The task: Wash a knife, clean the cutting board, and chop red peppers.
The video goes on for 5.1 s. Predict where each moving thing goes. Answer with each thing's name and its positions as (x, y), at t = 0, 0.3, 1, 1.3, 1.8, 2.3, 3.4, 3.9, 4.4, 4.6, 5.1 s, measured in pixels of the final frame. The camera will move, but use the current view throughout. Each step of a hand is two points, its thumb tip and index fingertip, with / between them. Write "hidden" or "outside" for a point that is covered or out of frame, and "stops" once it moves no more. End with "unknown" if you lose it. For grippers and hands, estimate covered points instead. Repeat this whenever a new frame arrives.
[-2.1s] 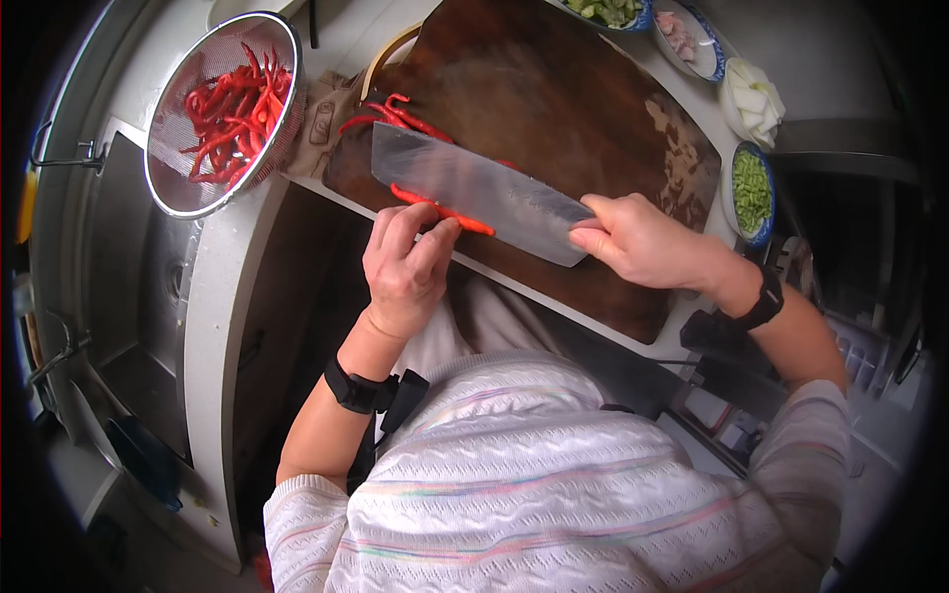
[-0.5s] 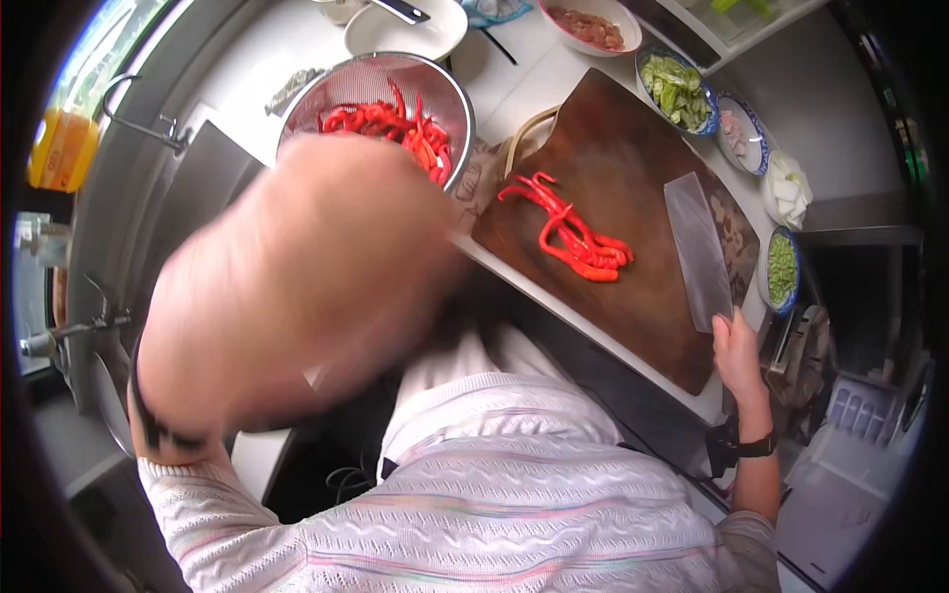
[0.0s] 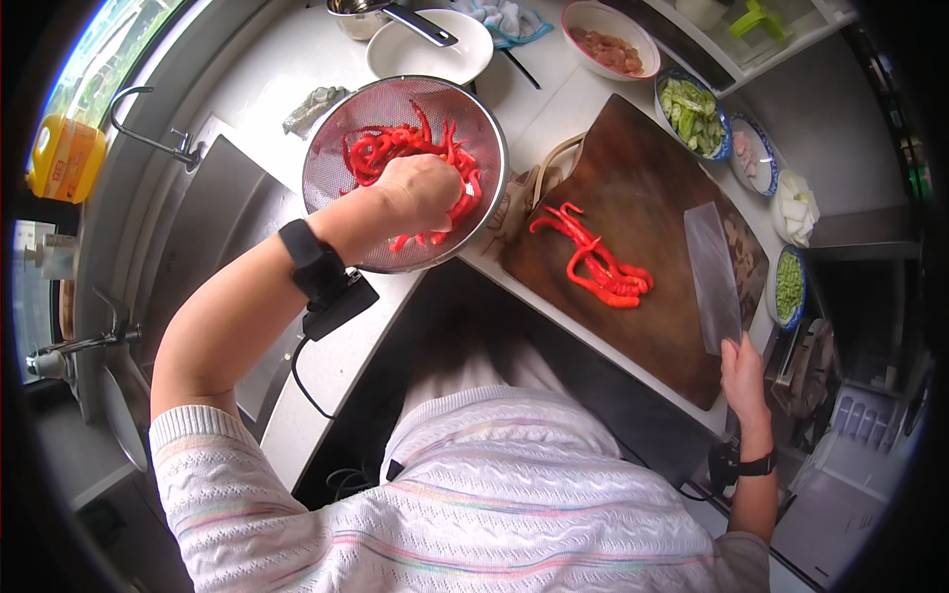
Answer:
steel cleaver knife: (713, 277) (712, 279) (705, 272) (704, 274) (708, 271) (678, 274) (678, 269) (678, 273) (682, 278) (678, 270) (674, 265)
left hand: (443, 220)/(432, 210) (428, 176)/(429, 169) (601, 276)/(625, 273) (596, 293)/(622, 281) (633, 292)/(655, 276) (646, 288)/(665, 277) stops
right hand: (727, 342)/(732, 348) (726, 345)/(732, 342) (722, 340)/(727, 348) (721, 341)/(726, 350) (721, 343)/(726, 346) (697, 358)/(704, 357) (695, 350)/(703, 350) (699, 352)/(707, 353) (704, 352)/(714, 355) (695, 346)/(704, 351) (692, 341)/(699, 345)

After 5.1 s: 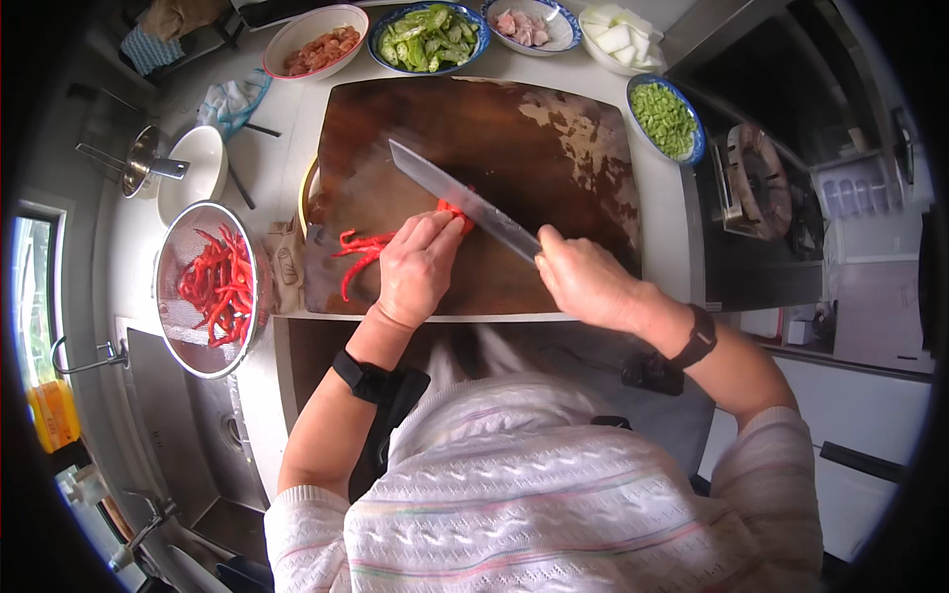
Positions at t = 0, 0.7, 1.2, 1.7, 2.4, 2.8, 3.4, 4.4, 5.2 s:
steel cleaver knife: (466, 199) (468, 202) (461, 205) (469, 200) (465, 207) (462, 207) (460, 212) (444, 212) (446, 213)
left hand: (456, 237)/(463, 222) (454, 238)/(460, 224) (454, 239)/(458, 225) (442, 244)/(446, 233) (441, 246)/(445, 236) (443, 244)/(447, 234) (441, 248)/(445, 238) (443, 248)/(446, 232) (430, 253)/(433, 243)
right hand: (541, 256)/(556, 254) (541, 257)/(558, 255) (536, 262)/(552, 258) (548, 258)/(565, 255) (550, 259)/(569, 254) (540, 257)/(558, 252) (544, 263)/(563, 258) (522, 263)/(540, 258) (523, 271)/(540, 270)

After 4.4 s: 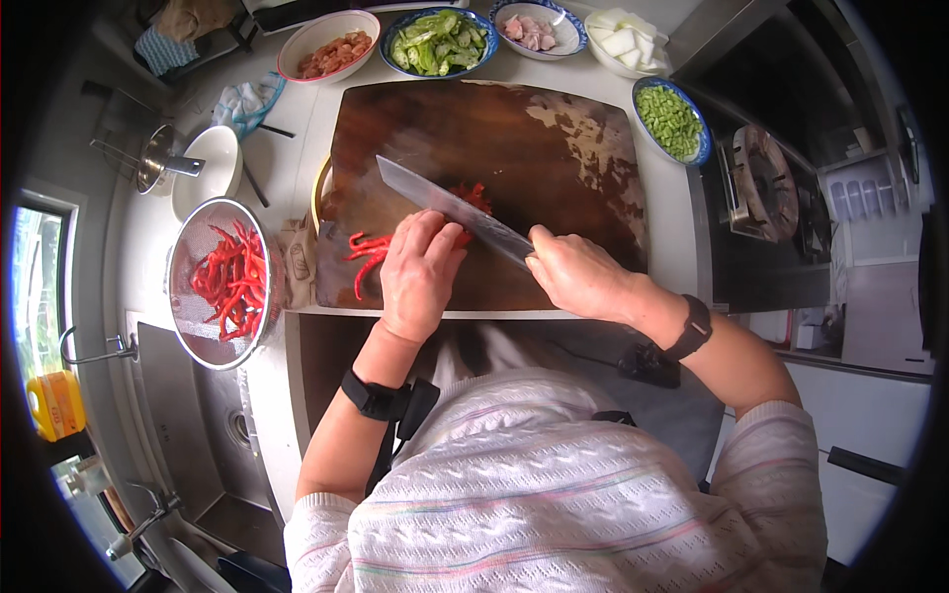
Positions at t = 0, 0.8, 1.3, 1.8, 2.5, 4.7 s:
left hand: (454, 245)/(458, 228) (442, 249)/(445, 239) (442, 250)/(445, 240) (442, 248)/(445, 240) (437, 250)/(442, 241) (432, 256)/(431, 244)
right hand: (532, 260)/(549, 256) (533, 268)/(549, 267) (531, 272)/(548, 271) (529, 270)/(550, 267) (537, 275)/(556, 273) (536, 288)/(557, 287)

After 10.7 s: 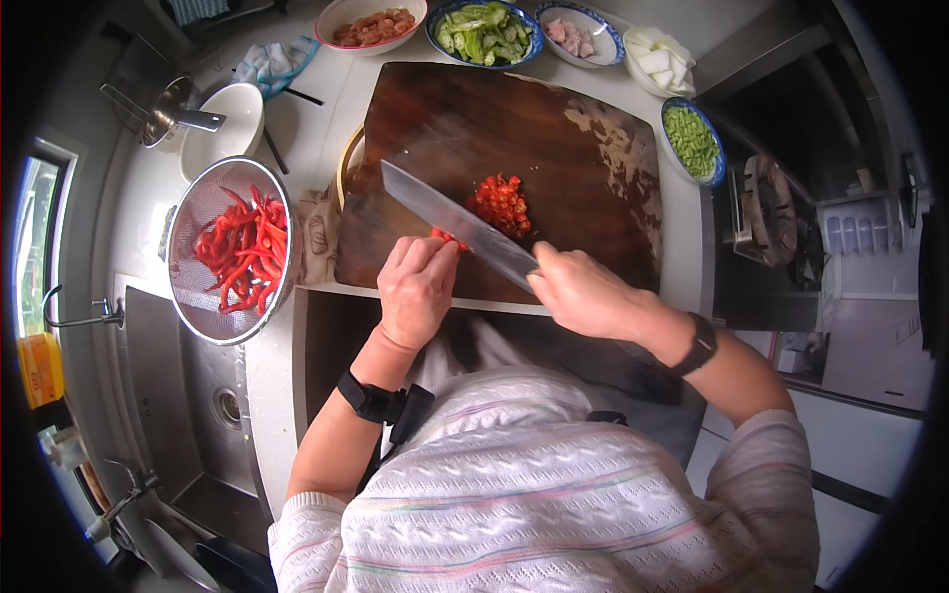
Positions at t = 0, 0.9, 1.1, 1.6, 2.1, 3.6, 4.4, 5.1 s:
steel cleaver knife: (458, 222) (466, 214) (466, 213) (461, 208) (458, 203) (456, 215) stops

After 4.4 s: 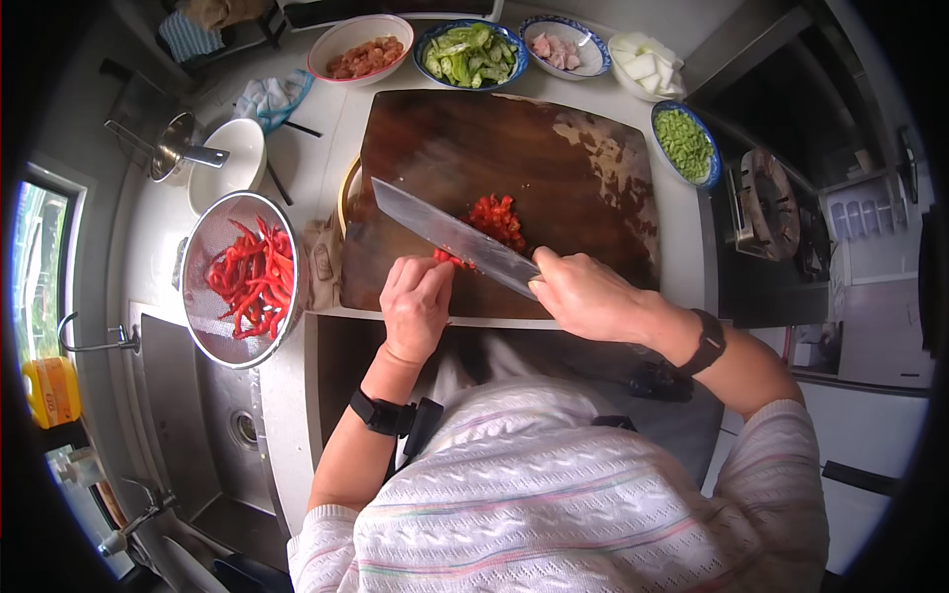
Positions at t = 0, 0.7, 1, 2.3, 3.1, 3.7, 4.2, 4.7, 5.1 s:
steel cleaver knife: (454, 236) (453, 240) (475, 231) (462, 242) (470, 244) (481, 236) (466, 236) stops
right hand: (532, 286)/(549, 283) (529, 280)/(548, 276) (550, 282)/(573, 278) (539, 290)/(557, 286) (545, 290)/(564, 285) (553, 287)/(572, 283) (545, 282)/(564, 278) stops

